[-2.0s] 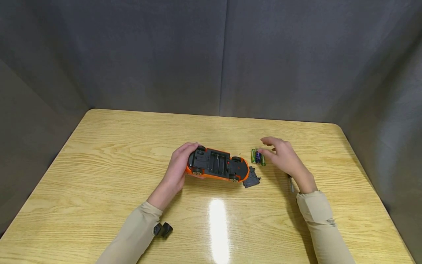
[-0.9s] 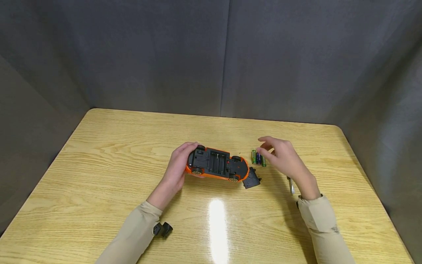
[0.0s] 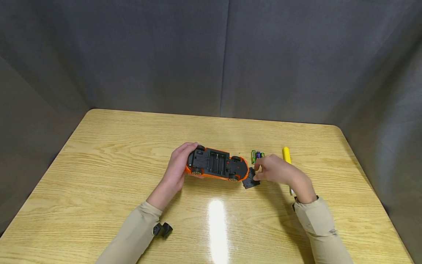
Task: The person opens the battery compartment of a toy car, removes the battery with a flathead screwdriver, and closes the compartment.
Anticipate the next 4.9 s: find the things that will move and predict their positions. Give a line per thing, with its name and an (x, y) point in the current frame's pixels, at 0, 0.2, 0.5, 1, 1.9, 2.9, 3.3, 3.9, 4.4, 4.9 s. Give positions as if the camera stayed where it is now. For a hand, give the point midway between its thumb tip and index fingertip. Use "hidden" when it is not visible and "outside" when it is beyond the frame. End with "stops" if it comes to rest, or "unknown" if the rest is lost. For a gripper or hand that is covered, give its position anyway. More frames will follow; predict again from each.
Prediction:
black plastic battery cover: (251, 180) (250, 180) (250, 180) (249, 178) (250, 170) (245, 155) (235, 157) (228, 162) (224, 163) (224, 164)
right hand: (252, 172) (252, 176) (250, 171) (249, 174) (249, 167) (245, 147) (239, 149) (232, 152) (230, 154) (229, 155)

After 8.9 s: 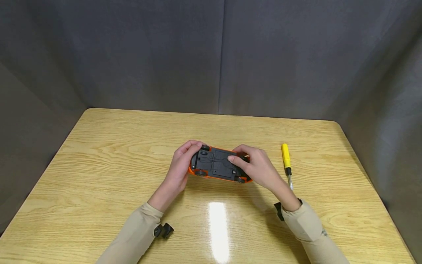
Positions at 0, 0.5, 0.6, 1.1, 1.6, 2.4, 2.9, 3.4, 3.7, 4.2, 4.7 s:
orange toy car: (220, 164) (220, 164) (220, 164) (221, 165) (219, 163) (220, 163) (224, 158) (224, 158) (225, 167) (211, 153) (205, 160)
left hand: (205, 146) (205, 146) (205, 147) (205, 146) (202, 144) (204, 144) (202, 142) (207, 142) (220, 157) (212, 146) (208, 153)
right hand: (229, 155) (230, 156) (230, 157) (231, 156) (229, 158) (231, 157) (238, 148) (240, 143) (241, 145) (251, 134) (251, 137)

